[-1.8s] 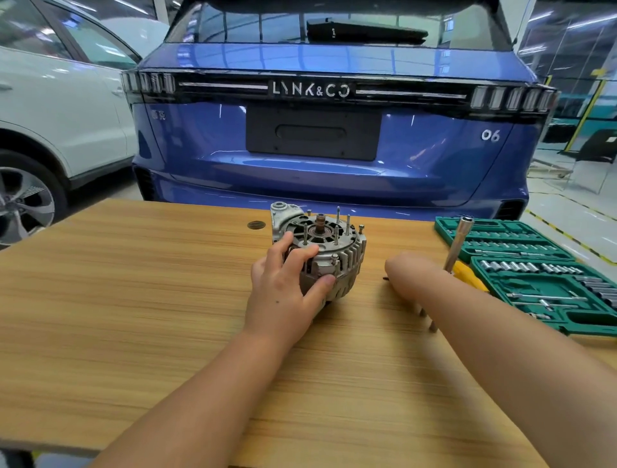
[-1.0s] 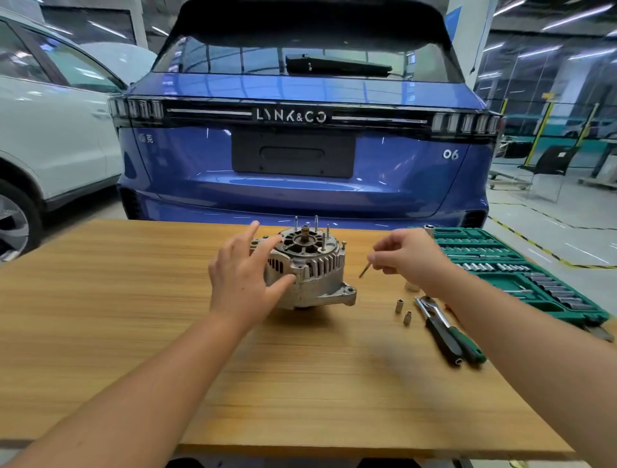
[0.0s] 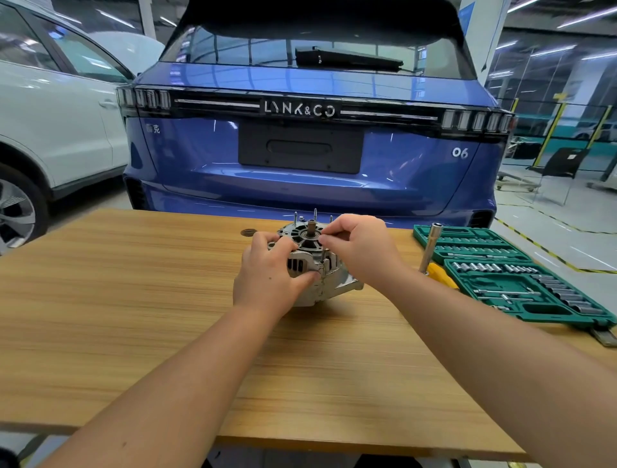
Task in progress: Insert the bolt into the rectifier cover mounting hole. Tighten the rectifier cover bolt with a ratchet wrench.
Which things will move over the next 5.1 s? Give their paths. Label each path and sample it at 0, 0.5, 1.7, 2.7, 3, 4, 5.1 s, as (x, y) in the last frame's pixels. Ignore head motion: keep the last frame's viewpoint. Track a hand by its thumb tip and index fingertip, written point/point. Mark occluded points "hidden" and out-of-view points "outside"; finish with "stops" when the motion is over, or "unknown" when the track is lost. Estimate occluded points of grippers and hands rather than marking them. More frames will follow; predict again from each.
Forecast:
long thin bolt: (345, 264) (331, 263) hidden hidden hidden hidden hidden
black-handled socket driver: (447, 333) (447, 333) (447, 333) (437, 310) (444, 276) (416, 295) (409, 292)
small steel socket: (403, 305) (403, 305) (403, 305) (401, 305) (391, 313) (382, 331) hidden
left hand: (317, 270)/(294, 246) (318, 270)/(295, 248) (418, 322)/(411, 303) (406, 300)/(402, 296) (399, 309)/(393, 308) (391, 327)/(386, 337) (398, 319)/(390, 333)
right hand: (320, 235)/(319, 231) (337, 260)/(318, 249) (440, 296)/(449, 301) (434, 325)/(433, 316) (439, 286)/(440, 274) (405, 275)/(394, 251) (386, 272)/(383, 258)

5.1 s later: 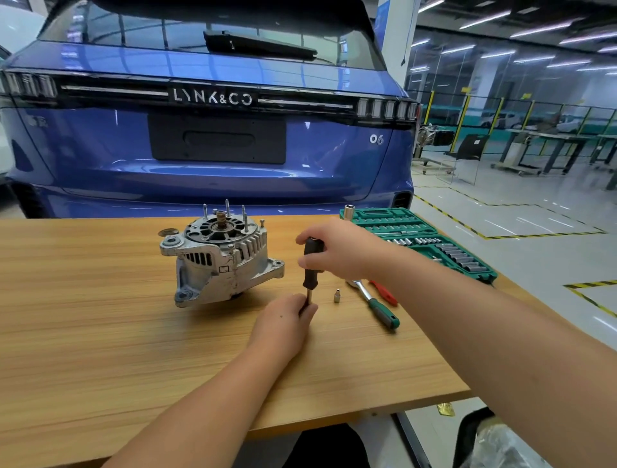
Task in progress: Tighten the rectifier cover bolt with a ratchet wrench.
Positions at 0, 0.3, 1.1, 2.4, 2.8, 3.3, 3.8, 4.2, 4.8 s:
black-handled socket driver: (311, 271) (311, 267) (304, 273) (304, 282) (302, 279) (303, 279) (261, 258) (240, 180) (204, 156)
green-handled ratchet wrench: (374, 304) (374, 303) (369, 259) (332, 244) (330, 243) (365, 241) (324, 202) (313, 138) (278, 111)
small steel socket: hidden hidden hidden hidden hidden hidden hidden (250, 258) (229, 238)
left hand: (315, 300)/(307, 314) (313, 299)/(308, 312) (311, 304)/(303, 318) (311, 309)/(309, 313) (310, 307)/(307, 311) (308, 309)/(305, 322) (286, 294)/(282, 310) (230, 246)/(218, 214) (215, 266)/(208, 239)
right hand: (294, 255)/(294, 243) (350, 272)/(358, 274) (320, 240)/(313, 221) (326, 250)/(305, 235) (326, 245)/(305, 235) (332, 225)/(312, 234) (274, 214)/(266, 214) (274, 125)/(261, 137) (243, 92)/(225, 117)

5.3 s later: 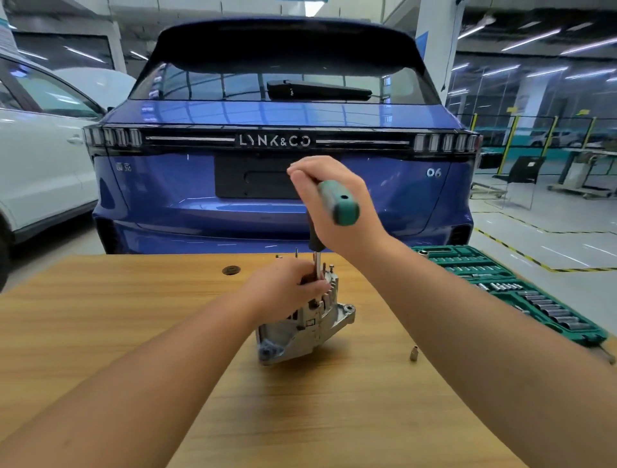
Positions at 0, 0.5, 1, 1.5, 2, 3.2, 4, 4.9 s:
black-handled socket driver: (316, 237) (327, 232) (322, 236) (325, 236) (331, 229) (327, 230) (327, 236) (326, 238)
green-handled ratchet wrench: (331, 192) (295, 167) (352, 187) (272, 173) (364, 173) (336, 171) (272, 179) (368, 197)
left hand: (332, 285)/(323, 291) (341, 279)/(337, 290) (333, 284)/(329, 294) (329, 287)/(327, 295) (329, 288)/(327, 295) (327, 286)/(332, 287) (330, 288)/(330, 296) (328, 287)/(332, 295)
right hand: (300, 176)/(289, 174) (307, 173)/(308, 186) (318, 183)/(311, 174) (304, 178)/(315, 165) (331, 176)/(339, 176) (339, 184)/(325, 185) (319, 183)/(329, 168) (325, 196)/(322, 178)

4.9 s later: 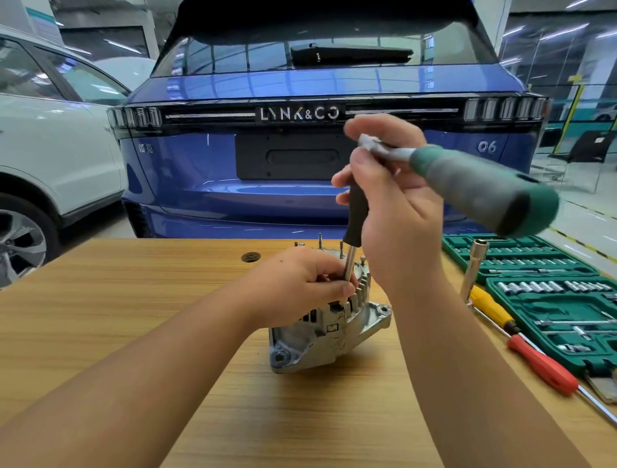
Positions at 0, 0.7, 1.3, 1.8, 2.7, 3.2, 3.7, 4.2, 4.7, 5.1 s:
black-handled socket driver: (356, 221) (373, 221) (351, 214) (348, 213) (354, 211) (356, 218) (351, 214) (342, 215) (365, 216) (368, 214)
green-handled ratchet wrench: (420, 159) (321, 119) (340, 122) (379, 157) (455, 143) (310, 163) (377, 124) (377, 171) (313, 115) (469, 155)
left hand: (356, 285)/(362, 296) (362, 286)/(358, 298) (350, 289)/(358, 288) (352, 284)/(355, 293) (351, 286)/(352, 290) (355, 282)/(341, 298) (353, 286)/(353, 292) (352, 284)/(350, 292) (354, 290)/(349, 299) (355, 287)/(363, 287)
right hand: (356, 161)/(352, 133) (367, 128)/(385, 121) (378, 145)/(354, 140) (348, 163)/(325, 126) (351, 144)/(375, 136) (341, 142)/(346, 134) (369, 138)/(354, 134) (337, 159)/(318, 129) (361, 131)/(347, 136) (369, 148)/(385, 138)

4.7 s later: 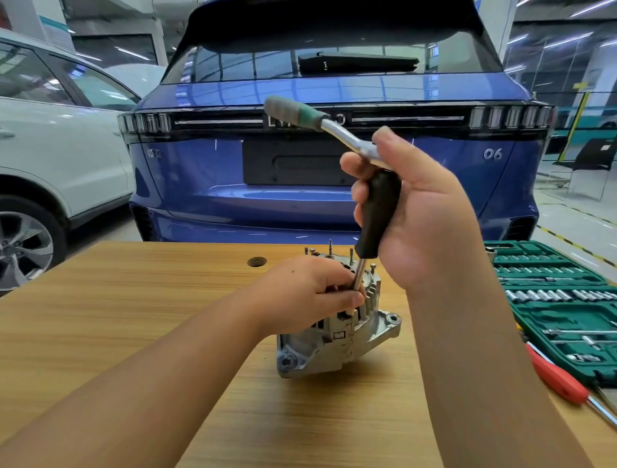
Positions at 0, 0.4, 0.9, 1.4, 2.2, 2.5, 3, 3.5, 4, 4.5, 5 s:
black-handled socket driver: (375, 223) (378, 222) (351, 224) (372, 225) (366, 228) (382, 224) (376, 224) (363, 225) (388, 229) (373, 223) (370, 231)
green-handled ratchet wrench: (326, 124) (480, 166) (378, 186) (352, 134) (326, 176) (335, 127) (475, 157) (389, 193) (362, 134) (477, 174) (357, 187)
left hand: (363, 296)/(358, 305) (364, 293)/(372, 294) (364, 294)/(363, 297) (365, 297)/(367, 300) (368, 293)/(364, 302) (367, 296)/(361, 306) (367, 296)/(369, 305) (369, 294)/(363, 302) (371, 294)/(364, 306) (368, 293)/(374, 299) (369, 293)/(368, 298)
right hand: (373, 140)/(359, 145) (380, 157)/(397, 148) (354, 158)/(339, 132) (387, 140)/(366, 146) (363, 148)/(367, 137) (374, 147)/(390, 139) (385, 152)/(414, 153) (379, 177)/(345, 154) (377, 151)/(390, 145) (372, 157)/(382, 149) (370, 157)/(357, 150)

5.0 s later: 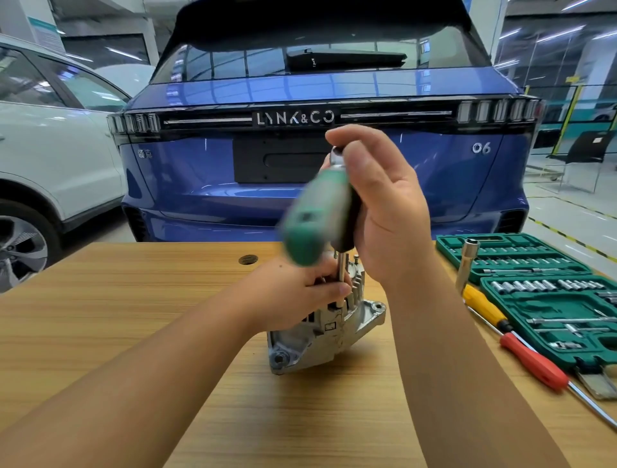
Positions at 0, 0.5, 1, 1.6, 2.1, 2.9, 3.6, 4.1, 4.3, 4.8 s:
black-handled socket driver: (347, 224) (354, 217) (340, 223) (358, 229) (348, 253) (358, 212) (356, 215) (359, 219) (364, 221) (363, 215)
green-handled ratchet wrench: (330, 180) (346, 132) (381, 177) (309, 131) (297, 137) (458, 170) (458, 157) (438, 144) (424, 136) (379, 120)
left hand: (351, 286)/(350, 291) (349, 286)/(353, 293) (351, 287)/(349, 299) (354, 285)/(348, 300) (351, 293)/(349, 301) (362, 286)/(357, 299) (365, 280)/(363, 290) (361, 285)/(358, 296) stops
right hand: (340, 151)/(328, 144) (365, 139)/(347, 145) (329, 170)/(325, 144) (348, 140)/(377, 125) (320, 144)/(336, 149) (389, 130)/(357, 140) (367, 124)/(355, 135) (386, 120)/(367, 151) (369, 126)/(369, 154) (361, 143)/(366, 154)

